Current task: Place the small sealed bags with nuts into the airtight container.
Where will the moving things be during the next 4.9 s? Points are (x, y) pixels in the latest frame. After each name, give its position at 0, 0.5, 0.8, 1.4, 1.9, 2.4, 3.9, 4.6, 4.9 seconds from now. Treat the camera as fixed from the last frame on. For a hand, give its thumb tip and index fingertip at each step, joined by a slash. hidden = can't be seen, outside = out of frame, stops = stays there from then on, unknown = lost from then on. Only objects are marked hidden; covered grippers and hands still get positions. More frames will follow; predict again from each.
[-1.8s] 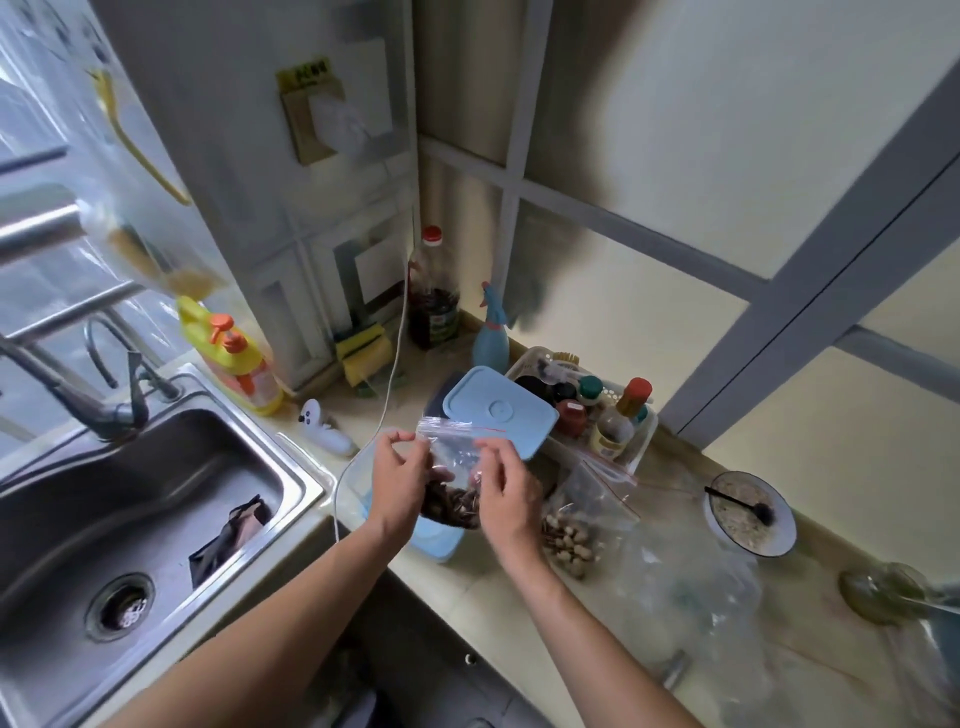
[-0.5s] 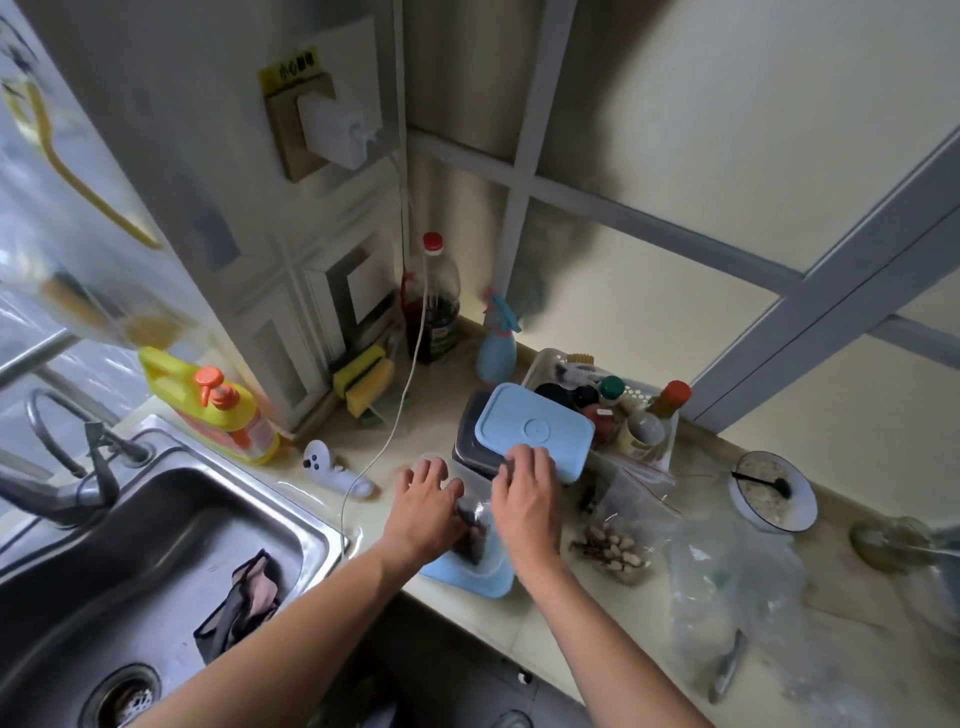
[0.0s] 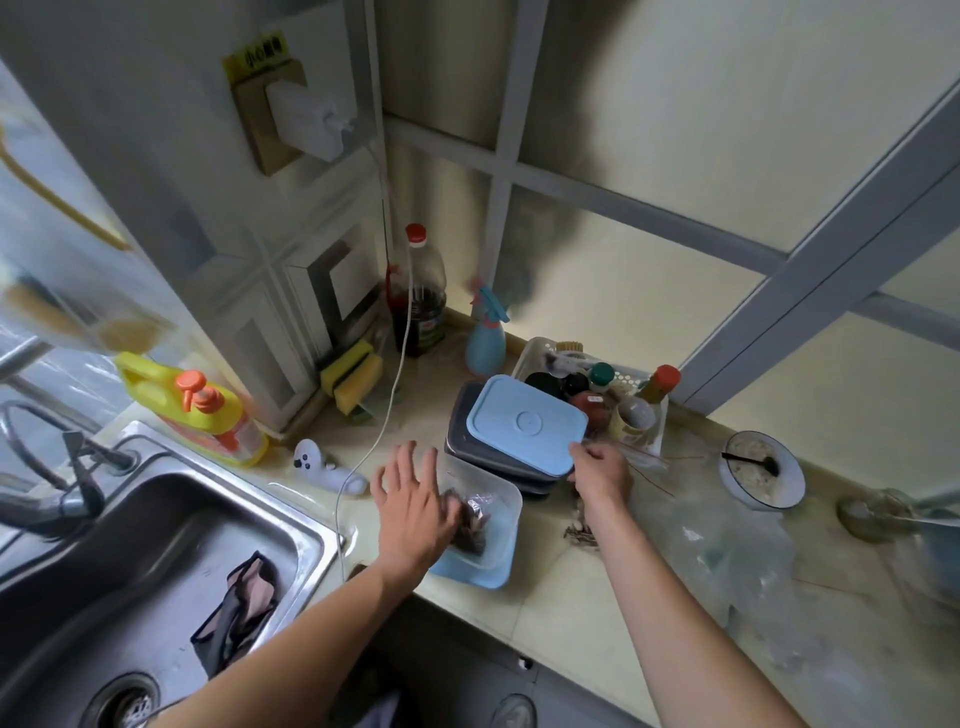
light blue plastic lid: (526, 425) (529, 439) (470, 498) (455, 513) (459, 515) (461, 516) (462, 553) stops
stainless steel container: hidden hidden (508, 459) (508, 459) (508, 459) (508, 459) (509, 446) (463, 503) (474, 507)
clear lid with orange valve: (462, 425) (462, 425) (462, 425) (462, 425) (462, 425) (462, 425) (505, 426) (471, 515) (484, 529)
left hand: (450, 497)/(430, 462) (435, 517)/(422, 471) (413, 475)/(426, 472) (398, 487)/(403, 467) (410, 491)/(412, 468) (420, 483)/(417, 498) (454, 422)/(449, 434) (390, 485)/(388, 502) (464, 497)/(445, 441)
right hand: (576, 447)/(574, 456) (583, 454)/(586, 465) (527, 508)/(535, 517) (522, 508)/(525, 528) (521, 504)/(525, 513) (517, 503)/(516, 523) (569, 457)/(559, 466) (530, 493)/(542, 539) (521, 493)/(526, 476)

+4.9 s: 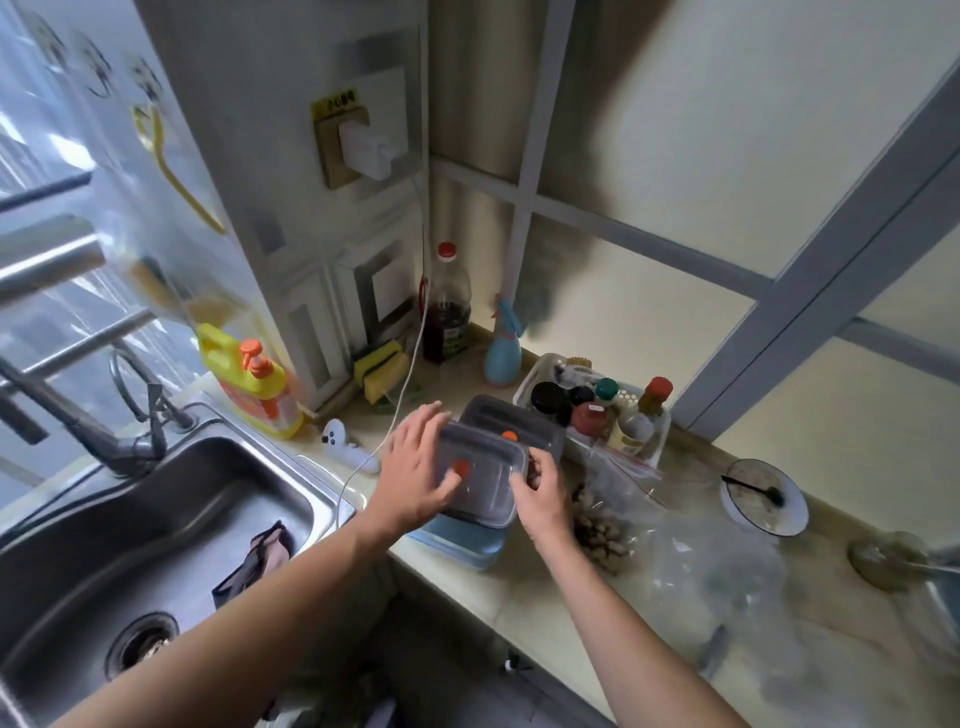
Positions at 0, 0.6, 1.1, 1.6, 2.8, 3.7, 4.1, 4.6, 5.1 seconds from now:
clear lid with orange valve: (463, 470) (464, 472) (471, 478) (475, 471) (555, 393) (506, 394) (526, 405) stops
small zip bag of round nuts: (606, 519) (606, 519) (606, 519) (606, 519) (606, 519) (606, 519) (589, 508) (605, 517) (580, 472)
left hand: (458, 464)/(448, 415) (483, 532)/(498, 435) (474, 542)/(501, 424) (477, 537)/(498, 428) (420, 434)/(416, 416) (425, 427)/(421, 429) (432, 420)/(426, 416) (482, 430)/(481, 405) (572, 458)/(555, 440)
right hand: (512, 475)/(519, 460) (493, 493)/(524, 460) (484, 487)/(544, 439) (489, 486)/(524, 456) (574, 428)/(566, 432) (540, 441)/(568, 455) (612, 478)/(622, 480) (608, 497)/(623, 514) (574, 432)/(581, 433)

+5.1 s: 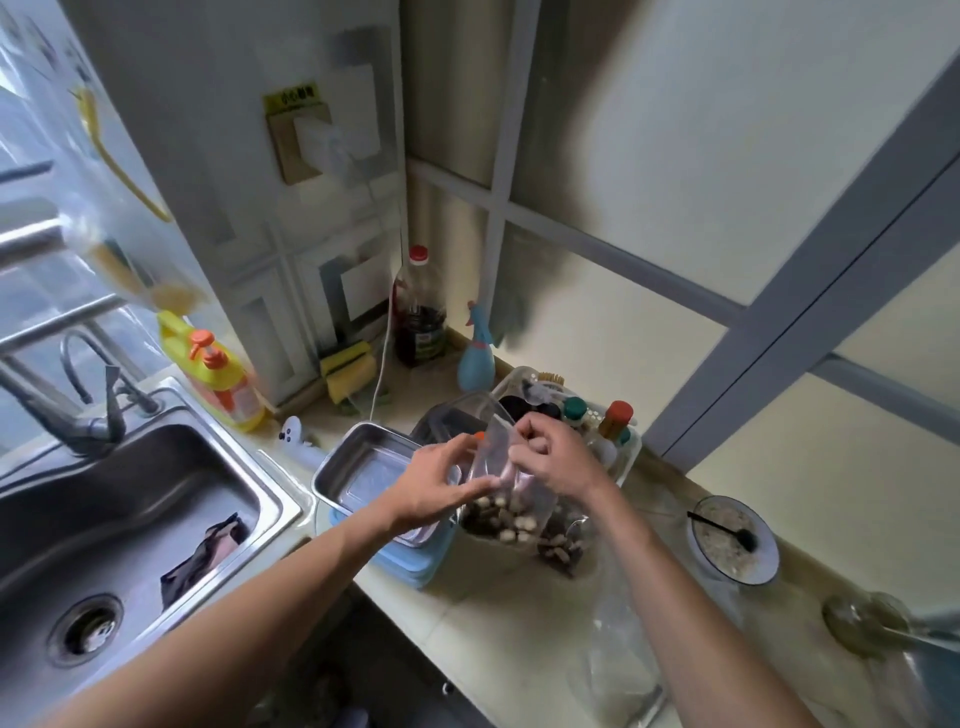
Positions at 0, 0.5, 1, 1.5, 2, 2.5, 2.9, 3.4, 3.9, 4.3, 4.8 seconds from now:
clear lid with orange valve: (462, 426) (462, 426) (462, 426) (462, 426) (476, 437) (487, 407) (376, 445) (368, 478) (386, 483) (389, 484) (400, 490)
small zip bag of round nuts: (502, 495) (419, 456) (380, 480) (381, 490) (382, 489) (387, 501) stops
left hand: (499, 480)/(492, 458) (413, 405)/(402, 390) (347, 392)/(357, 396) (366, 463)/(376, 420) (365, 463)/(376, 418) (368, 441)/(377, 418) (343, 396)/(373, 414) (366, 421)/(377, 424) (383, 424)/(377, 437) (407, 439)/(399, 445) (414, 447)/(398, 446)
right hand: (509, 452)/(516, 453) (419, 434)/(425, 404) (367, 479)/(386, 488) (392, 439)/(398, 439) (501, 485)/(511, 500) (541, 459)/(527, 454) (467, 478)/(455, 490) (441, 500)/(445, 525) (451, 494)/(470, 522) (431, 454)/(438, 470) (432, 461)/(435, 474)

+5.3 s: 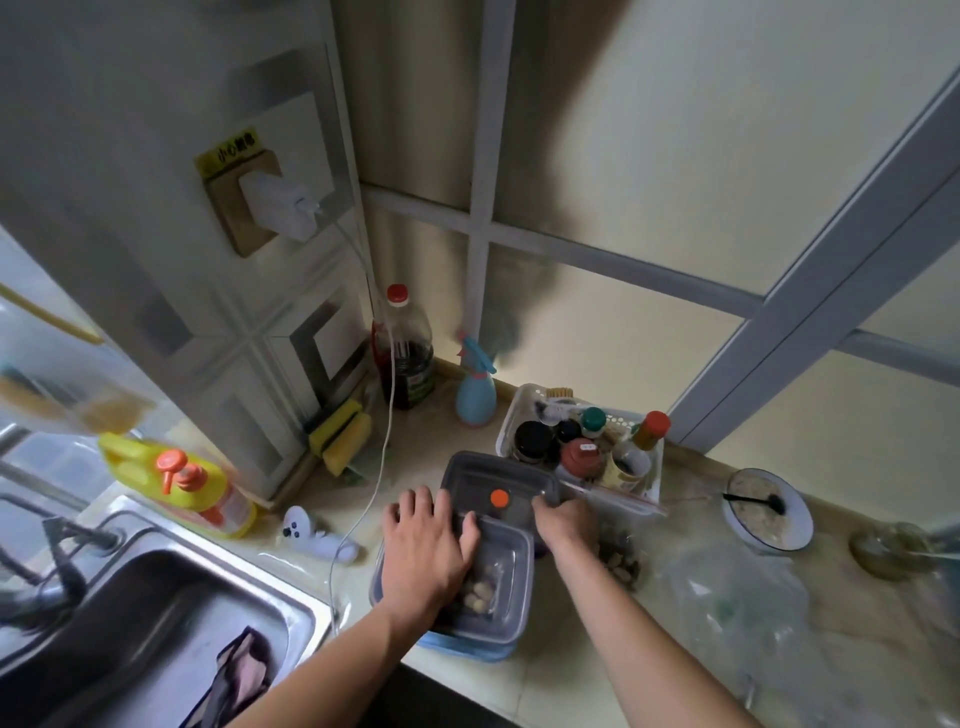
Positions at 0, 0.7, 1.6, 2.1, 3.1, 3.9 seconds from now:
stainless steel container: (499, 507) (511, 440) (474, 552) (462, 550) (454, 567) (443, 566)
clear lid with orange valve: (499, 498) (516, 431) (484, 557) (483, 555) (441, 579) (417, 582)
left hand: (467, 514)/(443, 514) (453, 503)/(438, 496) (490, 532)/(483, 475) (509, 527)/(501, 481) (343, 628)/(361, 567) (372, 562)/(377, 533)
right hand: (536, 499)/(558, 515) (569, 434)/(563, 454) (516, 553)/(535, 533) (519, 545)/(537, 518) (347, 605)/(395, 555) (405, 554)/(408, 547)

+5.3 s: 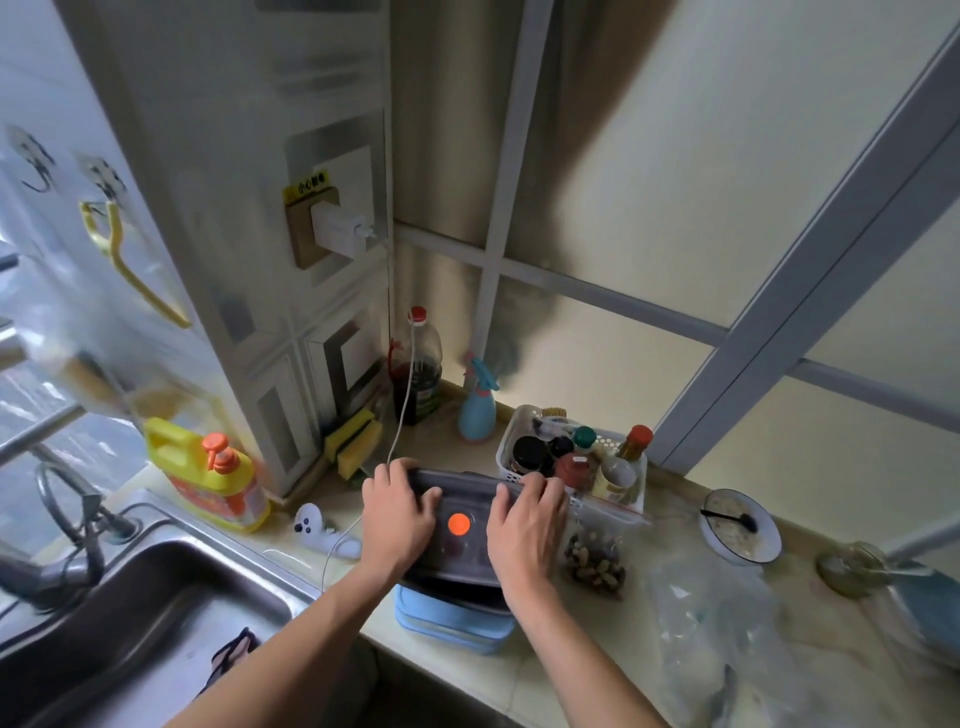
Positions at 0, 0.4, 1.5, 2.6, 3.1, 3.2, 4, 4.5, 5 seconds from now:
stainless steel container: (459, 540) (455, 538) (462, 530) (442, 528) (439, 529) (439, 528) (463, 536) stops
clear lid with orange valve: (459, 524) (453, 523) (553, 437) (557, 517) stops
small zip bag of peanuts: (598, 552) (598, 552) (598, 552) (604, 550) (635, 541) (655, 533) (529, 472) (453, 511) (461, 524)
left hand: (432, 492)/(413, 472) (427, 490)/(411, 471) (407, 501)/(409, 465) (543, 510)/(522, 486) (538, 509)/(510, 489) (541, 506)/(509, 488) (501, 460)/(510, 488) (418, 464)/(424, 487) (450, 522)/(449, 514)
right hand: (503, 490)/(520, 493) (495, 478)/(528, 474) (599, 453)/(595, 443) (610, 551)/(642, 552) (655, 526)/(646, 535) (680, 511)/(675, 523) (555, 435)/(571, 409) (448, 538)/(454, 496) (455, 541)/(460, 522)

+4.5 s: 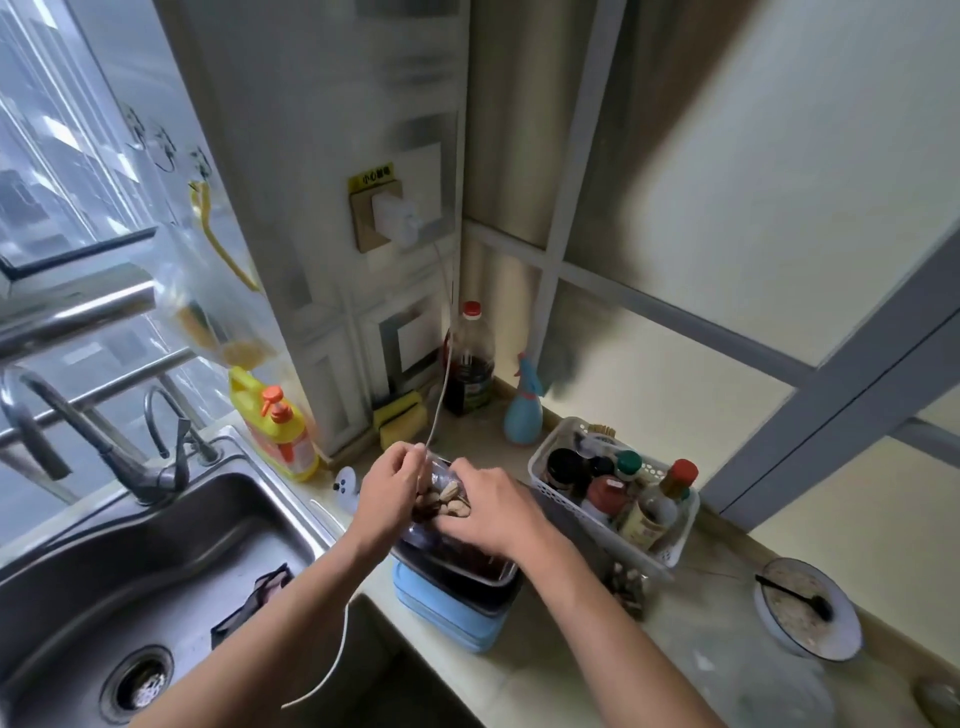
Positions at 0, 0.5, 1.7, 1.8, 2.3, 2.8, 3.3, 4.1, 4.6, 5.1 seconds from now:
clear lid with orange valve: (567, 533) (567, 533) (552, 519) (566, 508) (482, 461) (447, 489) (456, 506) (458, 511) stops
small zip bag of peanuts: (444, 498) (457, 515) (471, 531) (471, 530) (461, 526) stops
left hand: (423, 446)/(426, 470) (448, 510)/(451, 503) (457, 508)/(454, 505) (454, 507)/(453, 505) (401, 436)/(416, 465) (400, 455)/(385, 479) (414, 456)/(391, 485) (451, 467)/(446, 457) stops
right hand: (434, 523)/(452, 485) (449, 530)/(461, 514) (596, 550)/(593, 549) (614, 539)/(612, 536) (543, 488)/(535, 486) (505, 482)/(517, 536) (520, 486)/(552, 513) (482, 471)/(506, 472) (480, 476)/(506, 482) (563, 521)/(572, 532)

